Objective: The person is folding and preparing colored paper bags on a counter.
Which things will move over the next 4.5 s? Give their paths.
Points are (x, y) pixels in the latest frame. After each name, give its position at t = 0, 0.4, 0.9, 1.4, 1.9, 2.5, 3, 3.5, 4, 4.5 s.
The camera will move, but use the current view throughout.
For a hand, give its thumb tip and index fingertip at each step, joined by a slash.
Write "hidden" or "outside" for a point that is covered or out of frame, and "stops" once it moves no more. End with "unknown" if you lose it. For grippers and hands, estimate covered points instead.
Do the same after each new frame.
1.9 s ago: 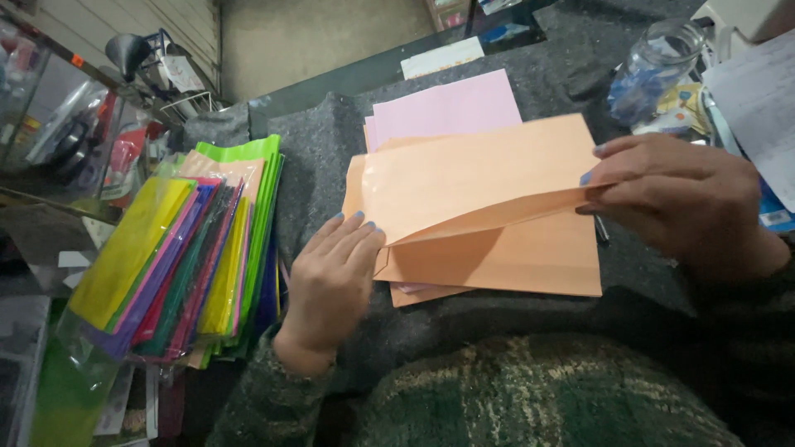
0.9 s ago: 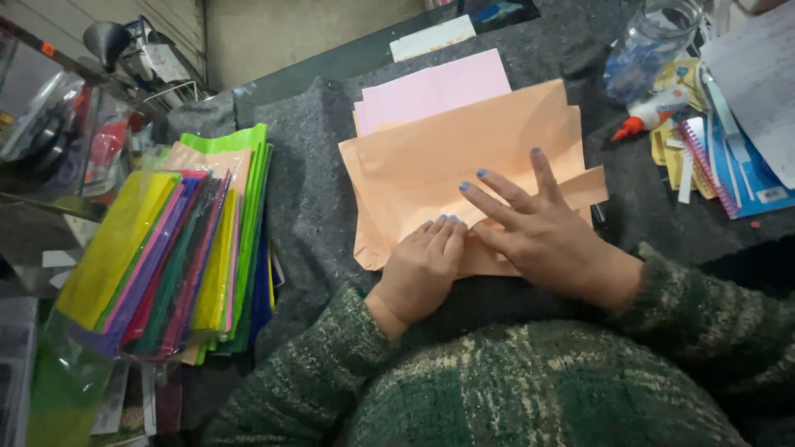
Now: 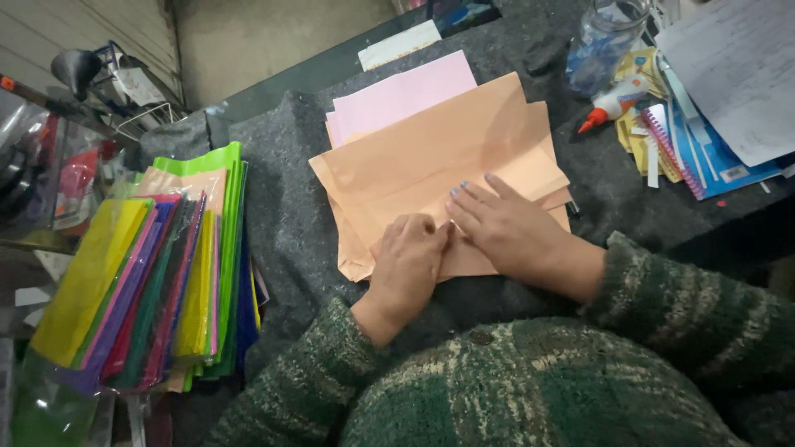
peach paper bag: (441, 164) (432, 164) (434, 164) (436, 167) (429, 174) (440, 178) (440, 178) (442, 189) (451, 201) (459, 206)
left hand: (444, 244)/(451, 223) (448, 259)/(453, 218) (460, 276)/(443, 221) (450, 284)/(434, 235) (418, 302)/(411, 267) (338, 197)/(317, 171) (373, 208)/(322, 170) (342, 204)/(325, 172) (333, 183)/(336, 180) (338, 194)/(342, 196)
right hand: (469, 237)/(453, 205) (510, 251)/(481, 218) (518, 257)/(522, 207) (501, 269)/(490, 211) (504, 260)/(512, 202) (360, 218)/(339, 185) (360, 221)/(330, 187) (381, 232)/(357, 198) (466, 142)/(457, 102) (459, 152)/(449, 118)

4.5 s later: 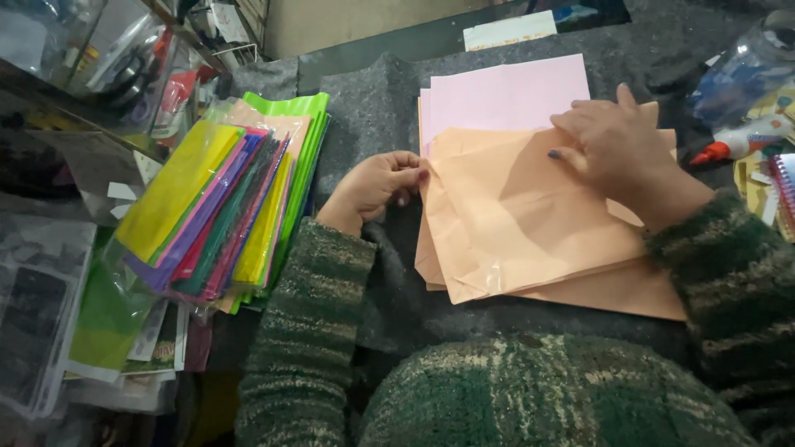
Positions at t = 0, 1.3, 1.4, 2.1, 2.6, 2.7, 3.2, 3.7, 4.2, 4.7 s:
left hand: (424, 169)/(426, 172) (418, 165)/(419, 154) (416, 165)/(417, 154) (473, 203)/(428, 159) (486, 217)/(436, 158) (488, 220)/(437, 159) (489, 223)/(436, 158) (489, 220)/(436, 156) (481, 208)/(434, 156) (497, 225)/(443, 160)
right hand: (558, 153)/(558, 117) (462, 211)/(443, 172) (454, 221)/(436, 180) (454, 218)/(430, 175) (457, 230)/(436, 180) (455, 234)/(434, 179) (452, 236)/(432, 180) (455, 242)/(432, 179) (450, 268)/(433, 210) (524, 258)/(501, 236)

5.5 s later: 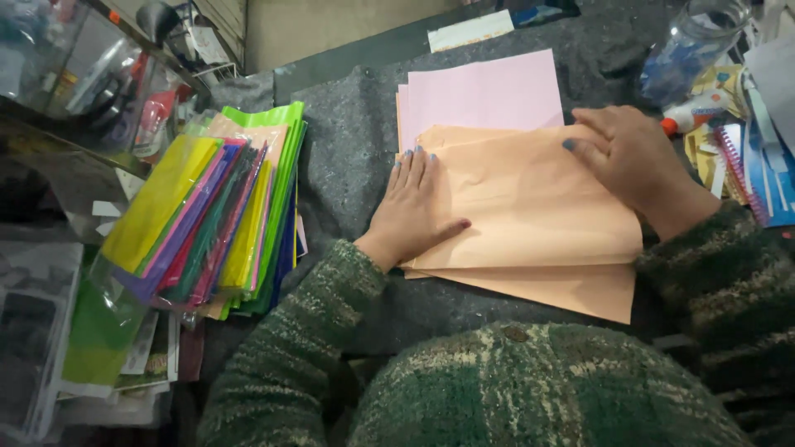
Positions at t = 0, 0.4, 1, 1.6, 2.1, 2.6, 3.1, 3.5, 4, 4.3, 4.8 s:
peach paper bag: (522, 201) (518, 196) (466, 200) (426, 199) (430, 203) (430, 198) (432, 195) stops
left hand: (466, 224)/(429, 157) (451, 260)/(450, 198) (405, 195)/(374, 161) (434, 151)/(424, 111) (458, 156)/(457, 119) (487, 175)/(464, 115) (492, 183)/(469, 115) (492, 191)/(474, 118) (493, 193)/(471, 118) (490, 185)/(472, 120) (487, 169)/(473, 121)
right hand: (573, 148)/(580, 113) (589, 133)/(586, 118) (547, 188)/(533, 158) (520, 219)/(495, 196) (517, 215)/(490, 192) (511, 225)/(482, 202) (515, 269)/(485, 246) (528, 238)/(508, 236) (515, 186)/(488, 174) (509, 196)/(480, 177) (492, 238)/(457, 209)

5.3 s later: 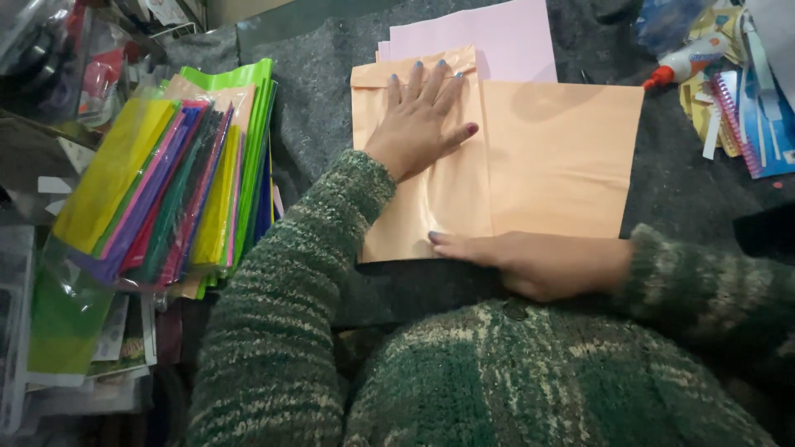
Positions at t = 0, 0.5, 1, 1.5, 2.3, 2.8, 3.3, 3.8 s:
peach paper bag: (422, 159) (422, 149) (418, 139) (450, 98) (459, 107) (458, 105) (463, 139) (469, 158)
left hand: (475, 127)/(458, 74) (471, 140)/(472, 94) (467, 226)/(463, 181) (390, 210)/(402, 179) (343, 146)/(311, 130) (312, 134)/(297, 128) (297, 115)/(288, 104) (295, 118)/(296, 109)
right hand: (510, 265)/(436, 238) (529, 162)/(498, 124) (525, 154)/(500, 123) (525, 108)/(530, 27) (596, 50)/(600, 10) (602, 58)/(623, 6) (607, 55)/(607, 21) (593, 65)/(598, 58)

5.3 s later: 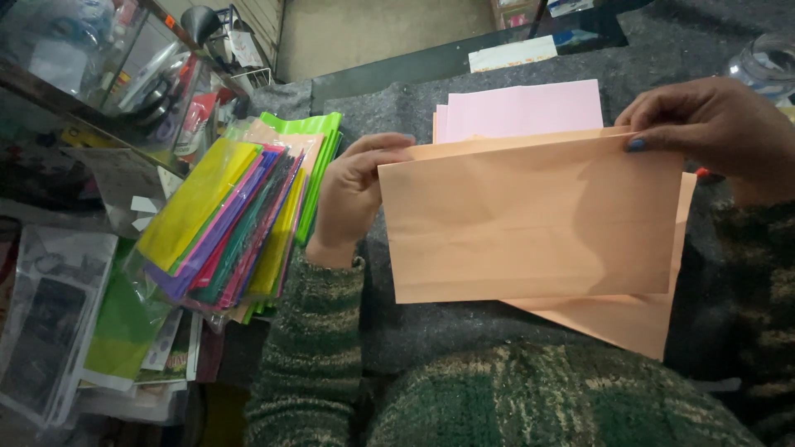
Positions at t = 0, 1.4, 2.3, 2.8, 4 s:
peach paper bag: (532, 219) (531, 216) (535, 220) (547, 226) (543, 226)
left hand: (402, 169)/(410, 159) (386, 164)/(395, 162) (411, 163)/(406, 161) (430, 174)/(423, 168) (494, 245)/(463, 177)
right hand: (635, 142)/(635, 145) (641, 136)/(641, 140) (616, 150)/(619, 151) (578, 172)/(575, 136) (512, 237)/(500, 170)

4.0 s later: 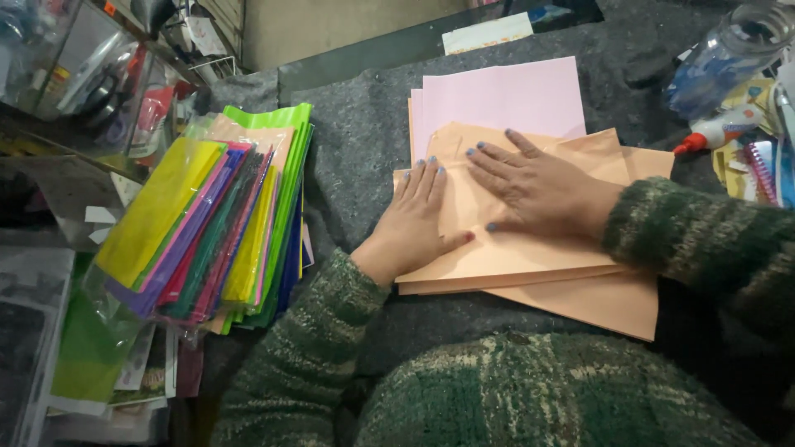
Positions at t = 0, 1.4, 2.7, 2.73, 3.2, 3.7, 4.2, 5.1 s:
left hand: (471, 236)/(436, 168) (501, 280)/(465, 196) (459, 296)/(473, 270) (456, 296)/(470, 270) (426, 283)/(438, 262) (424, 272)/(430, 258) (422, 269)/(431, 253) (417, 251)/(407, 247)
right hand: (489, 227)/(473, 159) (533, 241)/(534, 172) (524, 255)/(515, 192) (525, 254)/(515, 193) (525, 259)/(510, 194) (529, 274)/(508, 196) (527, 264)/(505, 206) (526, 260)/(507, 202)

